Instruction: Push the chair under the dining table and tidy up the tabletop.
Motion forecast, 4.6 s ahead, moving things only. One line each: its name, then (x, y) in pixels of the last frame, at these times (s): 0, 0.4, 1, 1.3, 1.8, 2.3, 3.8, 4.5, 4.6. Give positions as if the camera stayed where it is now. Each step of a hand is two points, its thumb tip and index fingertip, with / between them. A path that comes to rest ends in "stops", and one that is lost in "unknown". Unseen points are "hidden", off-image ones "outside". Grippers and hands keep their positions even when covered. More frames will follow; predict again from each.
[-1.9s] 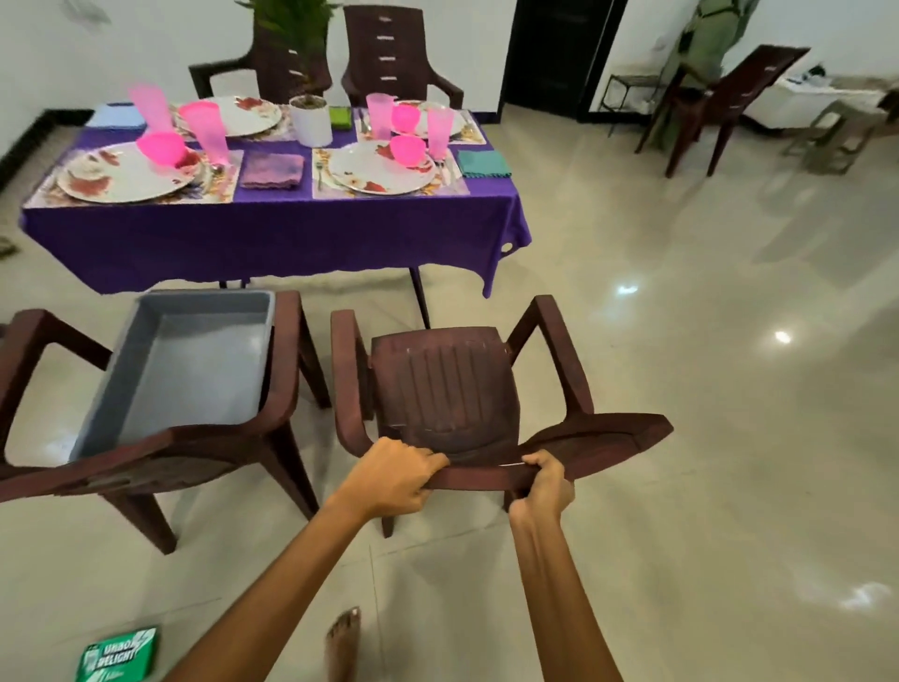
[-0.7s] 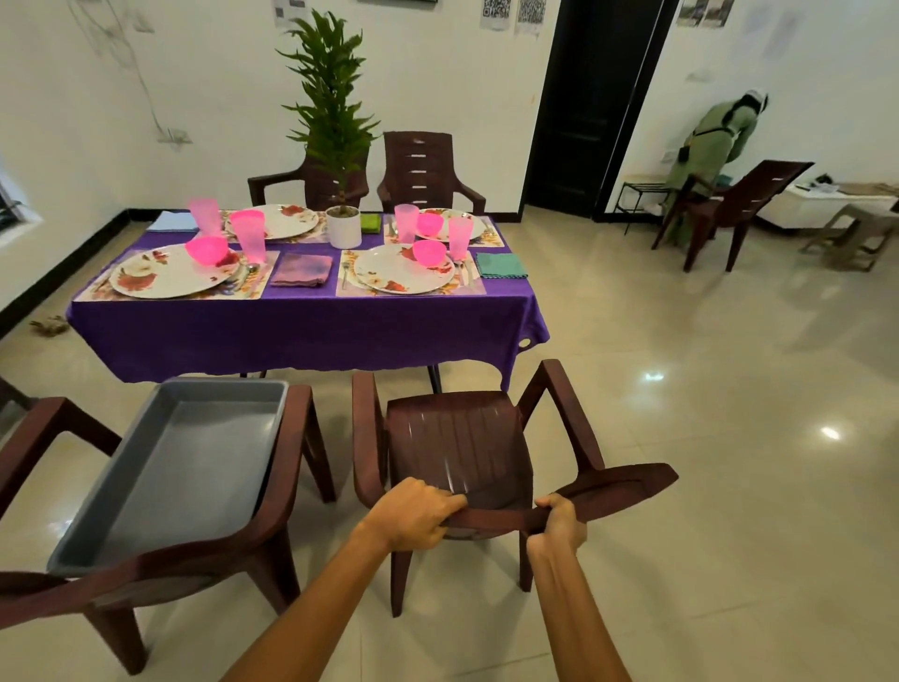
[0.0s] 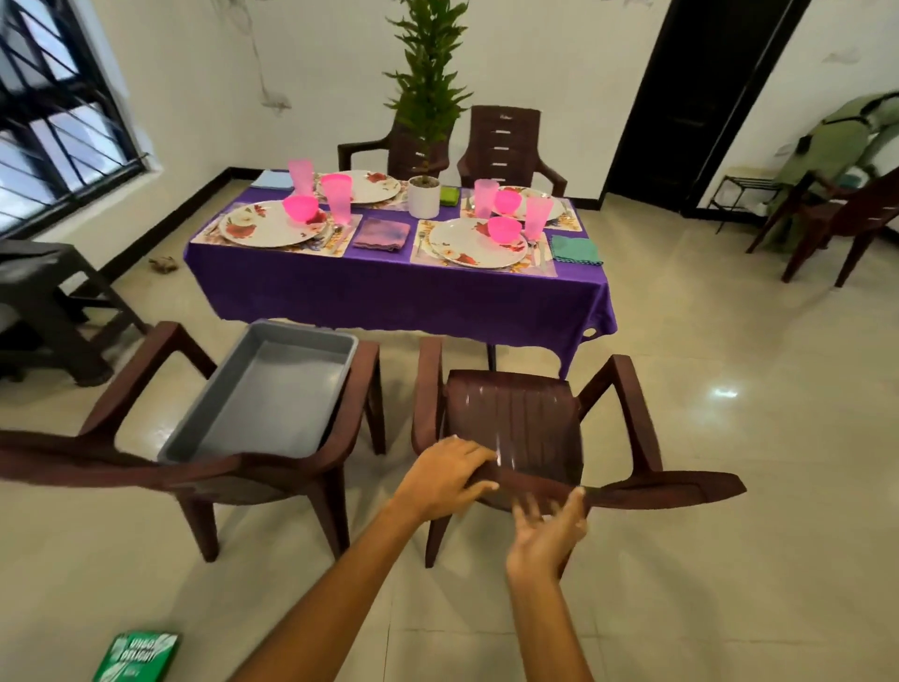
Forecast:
maroon plastic armchair: (232, 457) (232, 457) (253, 436) (245, 441) (234, 457) (218, 453) hidden hidden hidden
left hand: (495, 481)/(493, 454) (230, 460)/(213, 422) (275, 438)/(262, 425) (260, 445)/(247, 430) (234, 502)/(212, 484) (243, 490)/(223, 471) (730, 345)/(711, 340) (707, 225)/(682, 224) (696, 210)/(667, 212)
right hand: (569, 485)/(568, 489) (269, 430)/(260, 447) (282, 429)/(298, 425) (269, 438)/(282, 431) (252, 466)/(263, 457) (249, 464)/(251, 465) (761, 357)/(758, 352) (713, 227)/(705, 224) (694, 213)/(688, 211)

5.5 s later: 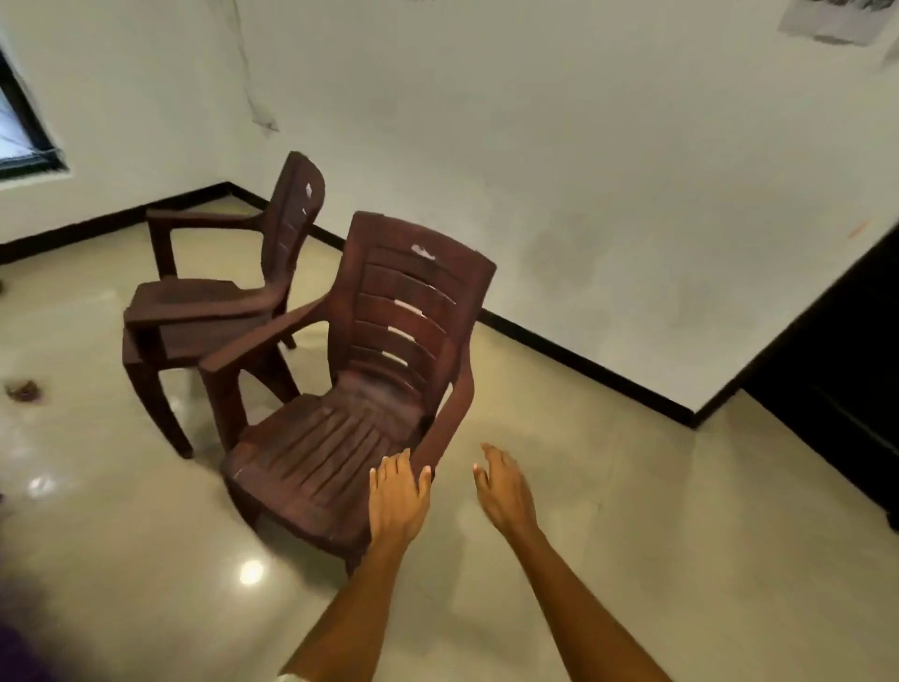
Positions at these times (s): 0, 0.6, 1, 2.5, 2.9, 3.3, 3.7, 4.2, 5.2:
maroon plastic armchair: (365, 401) (373, 363) (375, 379) hidden hidden hidden (304, 406) (278, 440) (278, 440)
maroon plastic armchair: (232, 295) (232, 295) (232, 295) (232, 295) (232, 295) (232, 295) (232, 295) (232, 295) (254, 263)
left hand: (424, 468)/(406, 451) (415, 292)/(409, 295) (417, 254)/(404, 255) unknown
right hand: (479, 464)/(485, 445) (463, 234)/(460, 223) (423, 245)/(421, 245) unknown

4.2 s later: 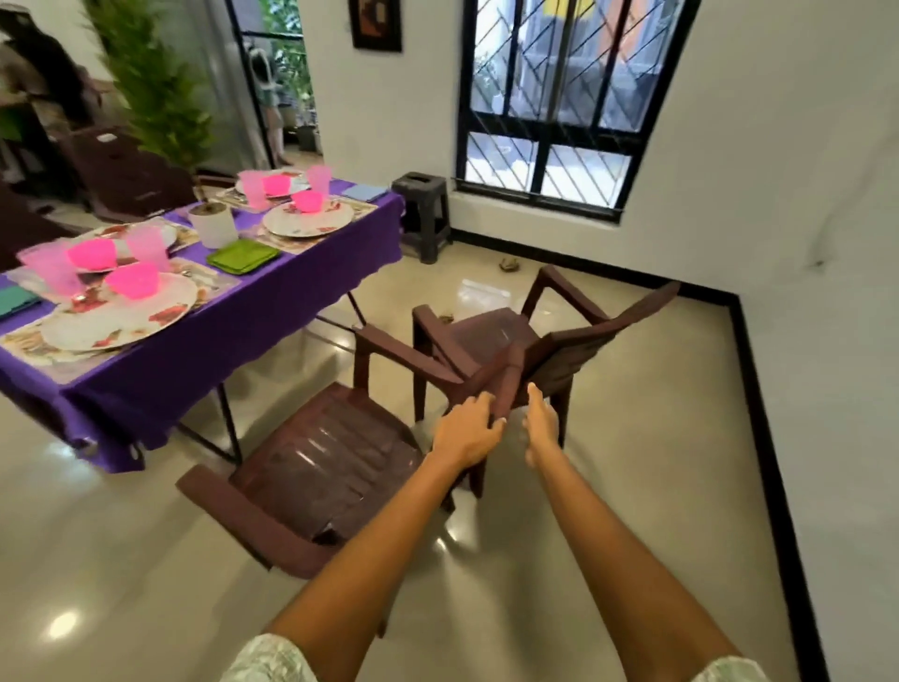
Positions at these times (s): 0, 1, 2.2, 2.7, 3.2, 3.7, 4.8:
maroon plastic armchair: (527, 345) (530, 355) (487, 319) (482, 318) (470, 324) (467, 327) (456, 336)
left hand: (502, 418)/(488, 402) (644, 320)/(631, 312) (586, 241)/(575, 242) (594, 233)/(574, 245) (586, 247)/(576, 252) (589, 249)/(577, 255) (561, 190)/(558, 194)
right hand: (529, 385)/(516, 397) (643, 295)/(643, 306) (579, 225)/(581, 219) (580, 222)/(584, 218) (581, 228)/(578, 231) (582, 233)/(575, 237) (561, 199)/(559, 204)

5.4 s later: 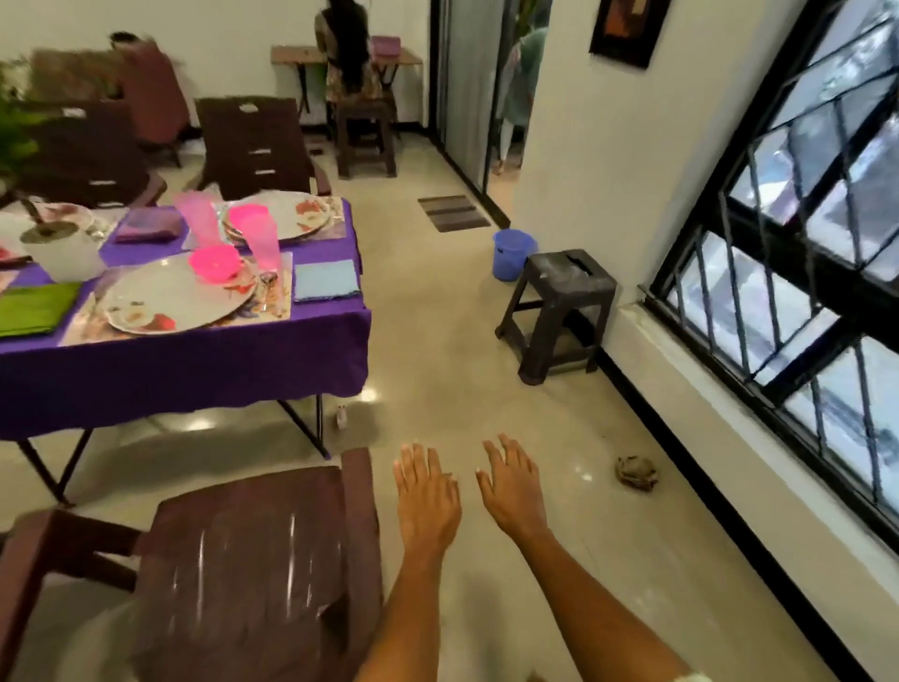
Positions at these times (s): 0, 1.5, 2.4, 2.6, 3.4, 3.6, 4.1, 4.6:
grey plastic tray: hidden (318, 144) (269, 189) (266, 187) (286, 156) (301, 155) (336, 149) (413, 170)
left hand: (451, 474)/(429, 445) (377, 174)/(366, 176) (280, 232)/(281, 242) (275, 223)/(275, 228) (314, 183)/(313, 180) (336, 176)/(336, 174) (384, 153)/(385, 158) (442, 154)/(440, 149)
right hand: (483, 465)/(489, 436) (382, 175)/(377, 177) (292, 202)/(291, 206) (288, 195)/(285, 200) (279, 147)/(280, 140) (296, 147)/(296, 151) (324, 138)/(316, 142) (389, 146)/(387, 156)

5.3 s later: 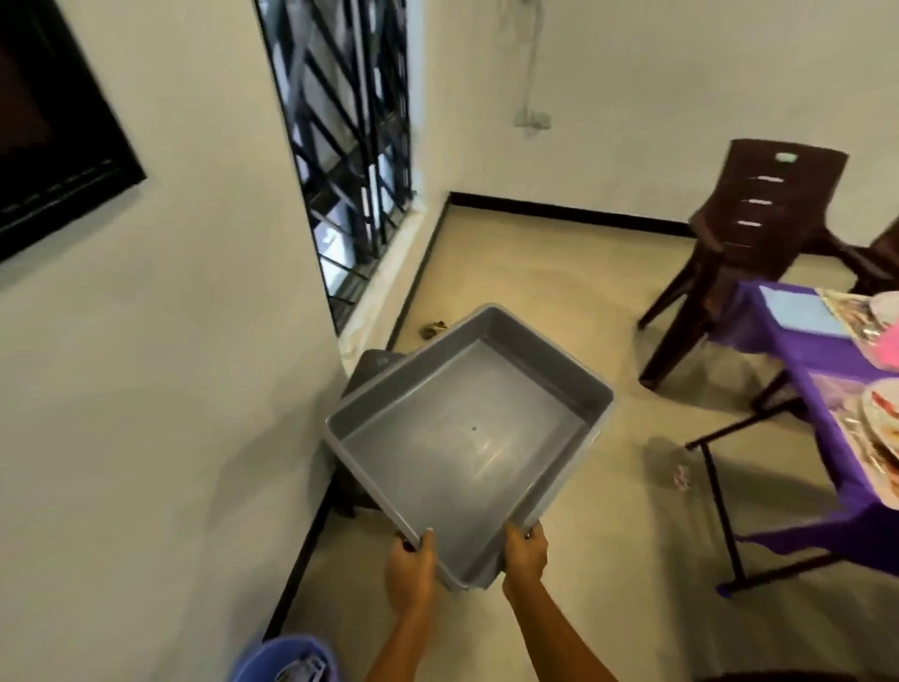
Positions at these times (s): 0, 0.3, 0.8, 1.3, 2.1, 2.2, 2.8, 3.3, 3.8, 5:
grey plastic tray: (471, 436) (425, 416) (387, 406) (380, 404) (377, 395) stops
small crumpled brown paper: (589, 383) (589, 383) (589, 383) (589, 383) (589, 383) (589, 383) (589, 383) (589, 383) (588, 385) (450, 321)
left hand: (429, 530)/(421, 539) (355, 468)/(344, 477) (334, 464)/(330, 471) (322, 461)/(318, 468) (461, 405)/(454, 393) (488, 390)/(481, 380) (607, 325)/(604, 324) (599, 331)/(594, 333) (582, 372)/(569, 375) (434, 328)/(422, 339)
right hand: (501, 522)/(519, 517) (477, 463)/(490, 454) (441, 440)/(449, 430) (421, 431)/(434, 427) (471, 401)/(473, 389) (503, 393)/(506, 383) (630, 331)/(629, 330) (616, 337)/(617, 338) (588, 376)/(599, 378) (456, 316)/(455, 318)

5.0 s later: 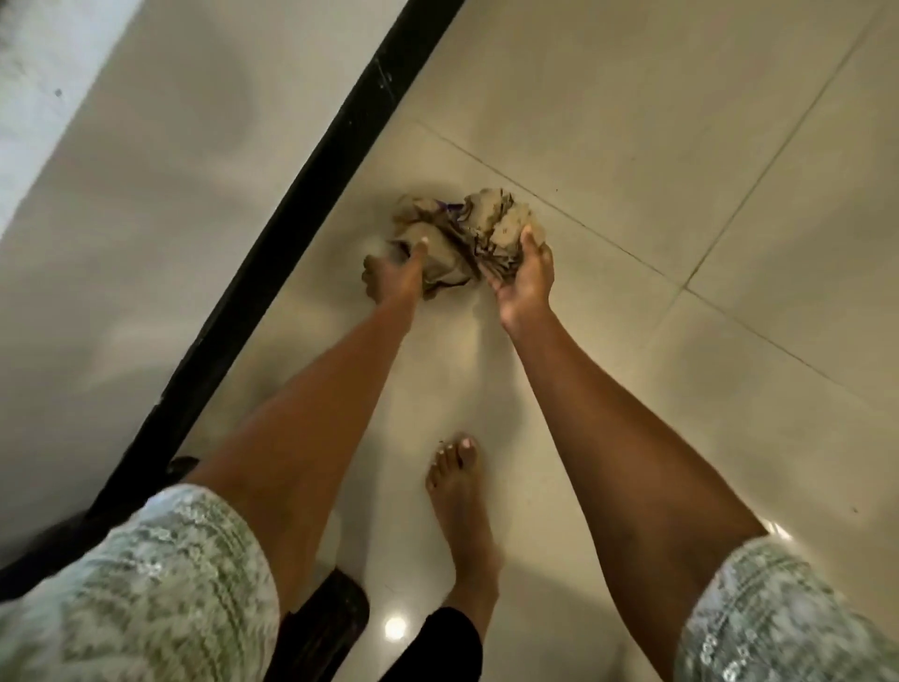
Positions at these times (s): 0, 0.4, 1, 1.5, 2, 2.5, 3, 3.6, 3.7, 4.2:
small crumpled brown paper: (499, 229) (515, 276) hidden hidden hidden hidden outside outside outside outside
large crumpled brown paper: (433, 246) (440, 283) outside hidden hidden hidden outside outside outside outside
left hand: (426, 245)/(385, 263) (450, 279)/(433, 300) outside unknown
right hand: (518, 229)/(513, 231) (535, 285)/(524, 284) unknown

